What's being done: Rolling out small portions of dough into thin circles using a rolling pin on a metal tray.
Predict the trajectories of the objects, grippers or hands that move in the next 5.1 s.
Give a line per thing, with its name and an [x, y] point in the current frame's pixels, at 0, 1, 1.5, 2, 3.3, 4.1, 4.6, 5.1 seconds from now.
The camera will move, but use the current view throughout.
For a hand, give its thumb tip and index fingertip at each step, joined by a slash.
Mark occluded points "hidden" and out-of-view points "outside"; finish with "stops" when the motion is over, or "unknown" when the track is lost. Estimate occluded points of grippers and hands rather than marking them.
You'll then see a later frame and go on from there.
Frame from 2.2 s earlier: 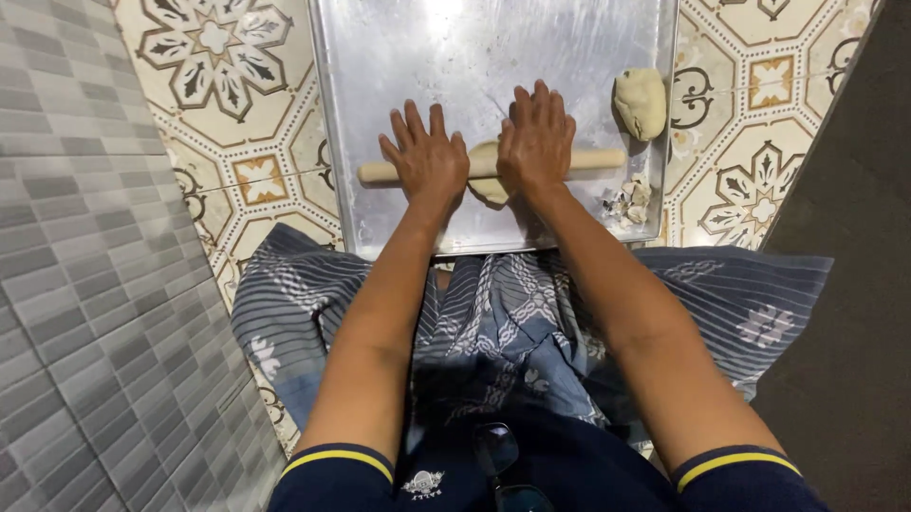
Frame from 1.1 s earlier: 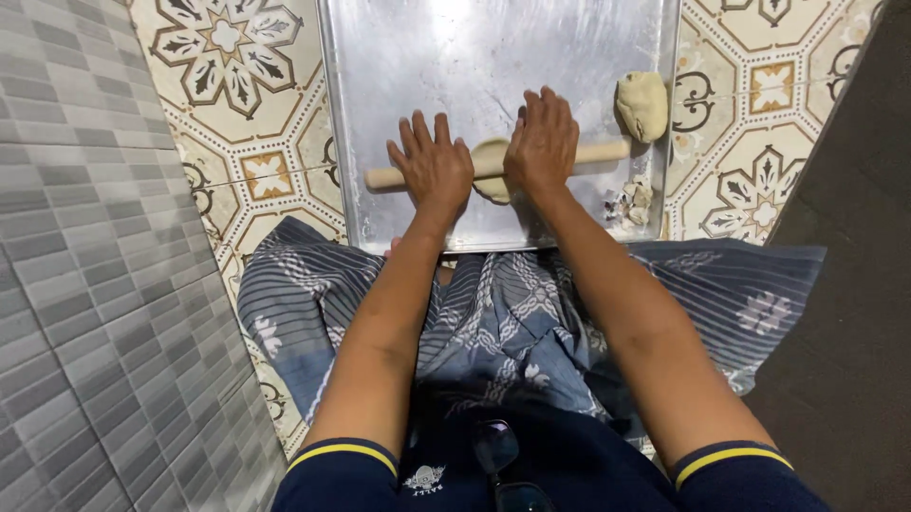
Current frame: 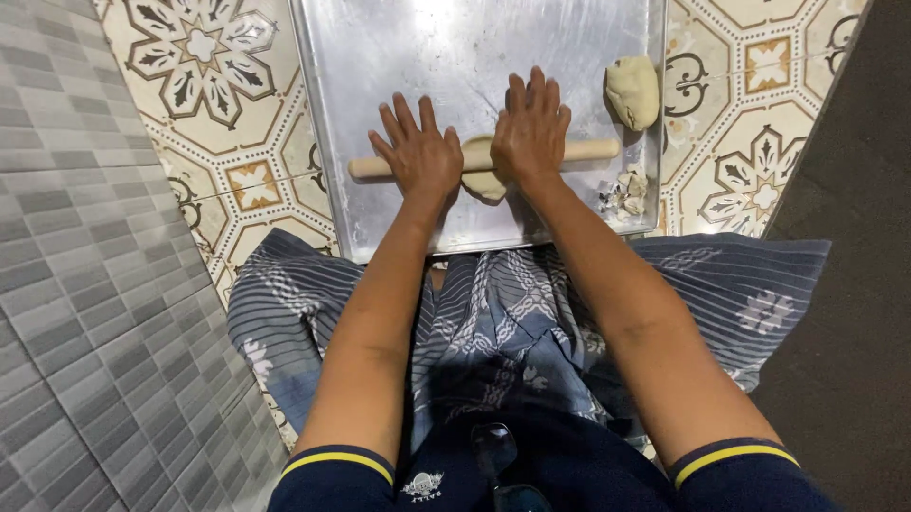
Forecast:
wooden rolling pin: [484, 158] [478, 119] [489, 163] [489, 192] [477, 210] [491, 169] [491, 136] [485, 117]
flattened dough disc: [484, 169] [484, 169] [484, 169] [484, 169] [488, 157] [488, 143] stops
left hand: [449, 132]/[422, 101] [440, 69]/[421, 44] [453, 147]/[433, 126] [479, 170]/[451, 125] [479, 179]/[502, 156] [478, 163]/[462, 138] [467, 110]/[452, 78] [455, 75]/[445, 42]
right hand: [504, 115]/[516, 77] [493, 42]/[494, 18] [513, 128]/[514, 98] [514, 190]/[524, 148] [502, 215]/[498, 200] [511, 142]/[525, 113] [507, 90]/[523, 55] [503, 55]/[518, 24]

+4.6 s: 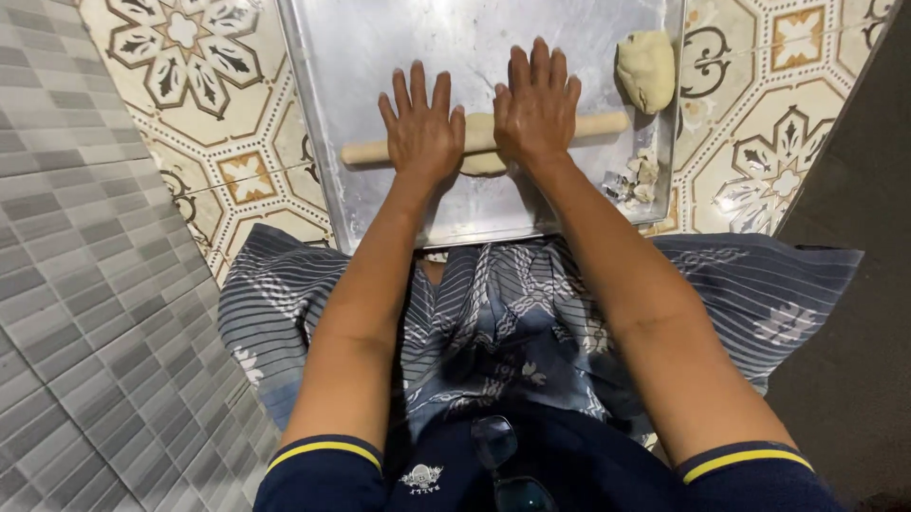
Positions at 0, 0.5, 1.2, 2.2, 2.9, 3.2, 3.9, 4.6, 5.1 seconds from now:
wooden rolling pin: [485, 138] [479, 117] [478, 137] [480, 145] [476, 116] [482, 150] [491, 193] stops
flattened dough disc: [483, 145] [483, 145] [483, 145] [483, 145] [483, 145] [483, 145] [483, 145] [494, 129] [495, 136]
left hand: [459, 110]/[442, 75] [446, 70]/[434, 35] [443, 113]/[421, 78] [449, 116]/[423, 78] [435, 61]/[416, 27] [447, 129]/[423, 97] [468, 203]/[434, 158] [487, 124]/[470, 104] [487, 125]/[481, 117]
right hand: [502, 88]/[519, 49] [497, 49]/[513, 14] [508, 88]/[515, 55] [506, 106]/[518, 68] [500, 44]/[509, 12] [509, 114]/[519, 82] [518, 209]/[535, 170] [503, 150]/[519, 125] [506, 147]/[515, 129]

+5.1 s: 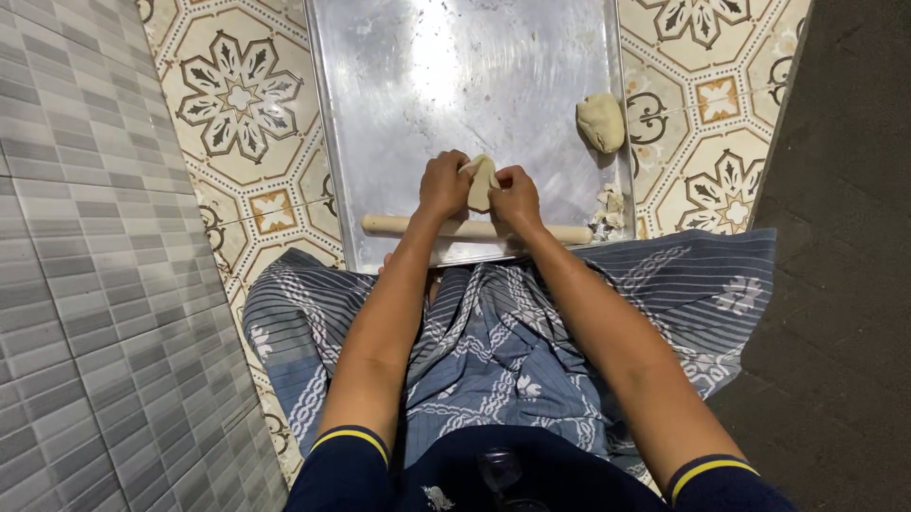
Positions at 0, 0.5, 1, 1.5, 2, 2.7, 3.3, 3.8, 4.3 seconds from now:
wooden rolling pin: [477, 230] [477, 230] [474, 237] [482, 218] [479, 208] [478, 167] [474, 167] [479, 204] [479, 199]
flattened dough disc: [481, 183] [463, 159] [465, 179] [475, 192] stops
left hand: [473, 171]/[468, 166] [454, 208]/[450, 182] [464, 188]/[454, 141] [461, 223]/[446, 197] [454, 194]/[435, 175] [445, 139]/[424, 113] [436, 125]/[417, 102] [444, 193]/[422, 175] [445, 185]/[420, 163]
right hand: [490, 191]/[497, 177] [503, 200]/[491, 188] [492, 244]/[486, 226] [488, 226]/[489, 200] [501, 171]/[511, 153] [497, 109]/[501, 92] [490, 102]/[493, 91] [500, 174]/[507, 159] [505, 172]/[514, 152]

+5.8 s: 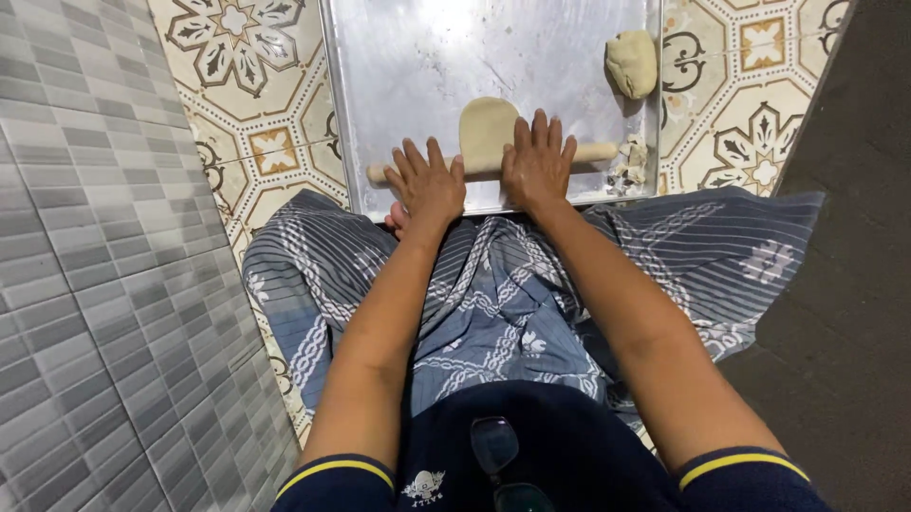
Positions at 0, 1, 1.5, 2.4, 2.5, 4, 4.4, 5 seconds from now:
wooden rolling pin: [491, 162] [485, 131] [483, 142] [484, 121] [484, 121] [491, 198] stops
flattened dough disc: [488, 135] [488, 135] [488, 135] [488, 135] [488, 135] [501, 149] [491, 134] [467, 123]
left hand: [458, 159]/[430, 144] [445, 82]/[423, 63] [459, 138]/[447, 116] [457, 93]/[439, 61] [456, 98]/[440, 67] [494, 131]/[489, 122] [475, 126]/[474, 114] [465, 118]/[450, 116]
right hand: [507, 148]/[521, 120] [488, 71]/[489, 51] [486, 133]/[496, 101] [489, 85]/[505, 50] [490, 91]/[504, 55] [515, 205]/[519, 191] [511, 208]/[512, 189] [510, 209]/[506, 186]

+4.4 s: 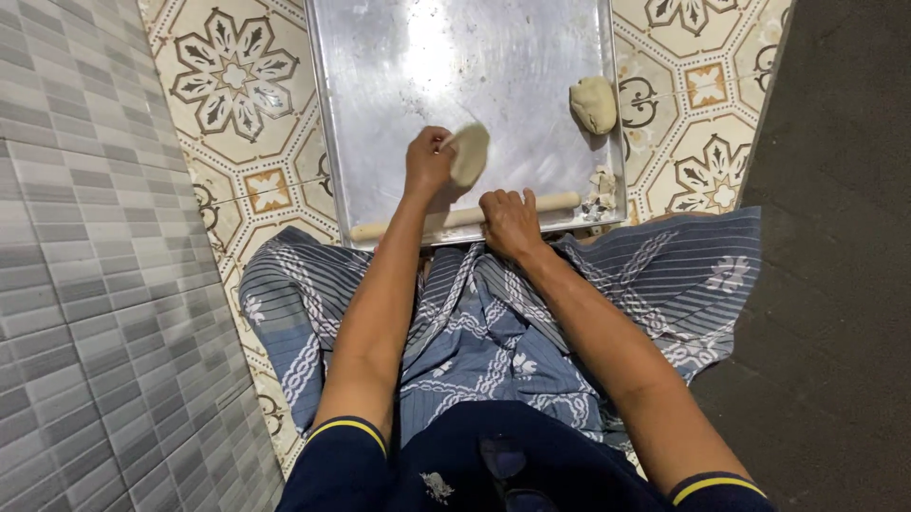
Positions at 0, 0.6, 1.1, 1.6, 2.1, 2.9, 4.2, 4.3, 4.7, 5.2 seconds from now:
wooden rolling pin: [465, 216] [462, 215] [464, 212] [467, 179] [463, 183] [456, 152] [446, 119] [446, 122] [454, 161] [451, 159]
flattened dough disc: [465, 155] [443, 146] [460, 159] [457, 165] [462, 157] [455, 162] stops
left hand: [450, 148]/[449, 137] [441, 141]/[427, 140] [442, 153]/[426, 143] [449, 162]/[432, 140] [452, 144]/[457, 122] [426, 135]/[408, 114] [405, 82]/[392, 67] [407, 91]/[392, 76] [420, 150]/[396, 132] [418, 141]/[395, 125]
right hand: [489, 225]/[488, 207] [486, 225]/[482, 204] [490, 222]/[484, 202] [492, 189]/[486, 168] [488, 195]/[483, 173] [465, 122]/[480, 102] [455, 63]/[459, 51] [457, 71]/[462, 61] [466, 136]/[476, 110] [466, 131]/[479, 102]

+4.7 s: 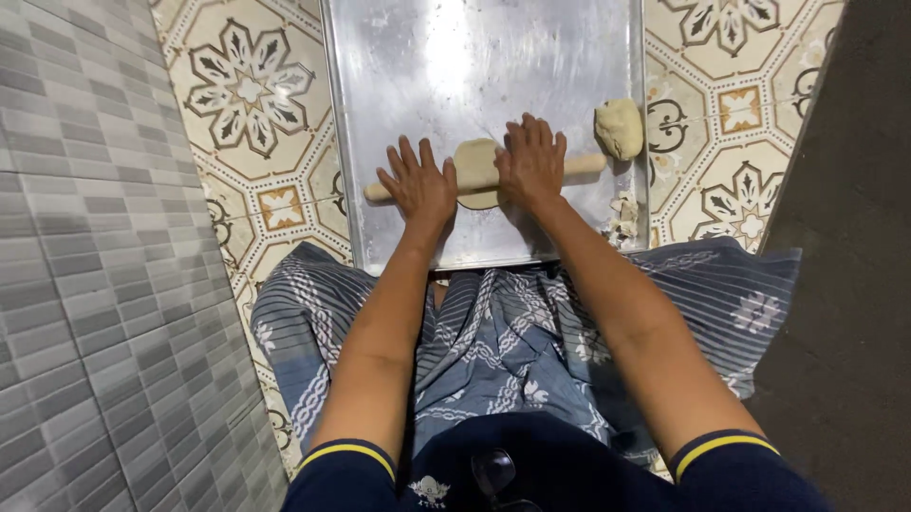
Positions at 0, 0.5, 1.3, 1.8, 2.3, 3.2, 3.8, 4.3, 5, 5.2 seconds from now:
wooden rolling pin: [485, 176] [483, 176] [477, 137] [489, 182] [487, 208] [486, 260] stops
flattened dough disc: [480, 174] [480, 174] [480, 174] [480, 174] [480, 174] [486, 184] [481, 192] [490, 198] [493, 196] [483, 190]
left hand: [449, 162]/[425, 143] [449, 154]/[424, 136] [430, 79]/[413, 58] [452, 173]/[432, 155] [460, 215]/[439, 208] [468, 192]/[460, 196] [469, 184]/[447, 166] [480, 204]/[466, 195] [471, 196]/[467, 191] [469, 185]/[458, 176]
right hand: [499, 151]/[510, 124] [498, 145]/[513, 115] [491, 68]/[500, 40] [515, 157]/[523, 133] [515, 215]/[529, 185] [512, 193]/[517, 188] [497, 200]/[493, 186] [519, 182]/[535, 154] [523, 177]/[537, 158] [548, 94]/[574, 74]

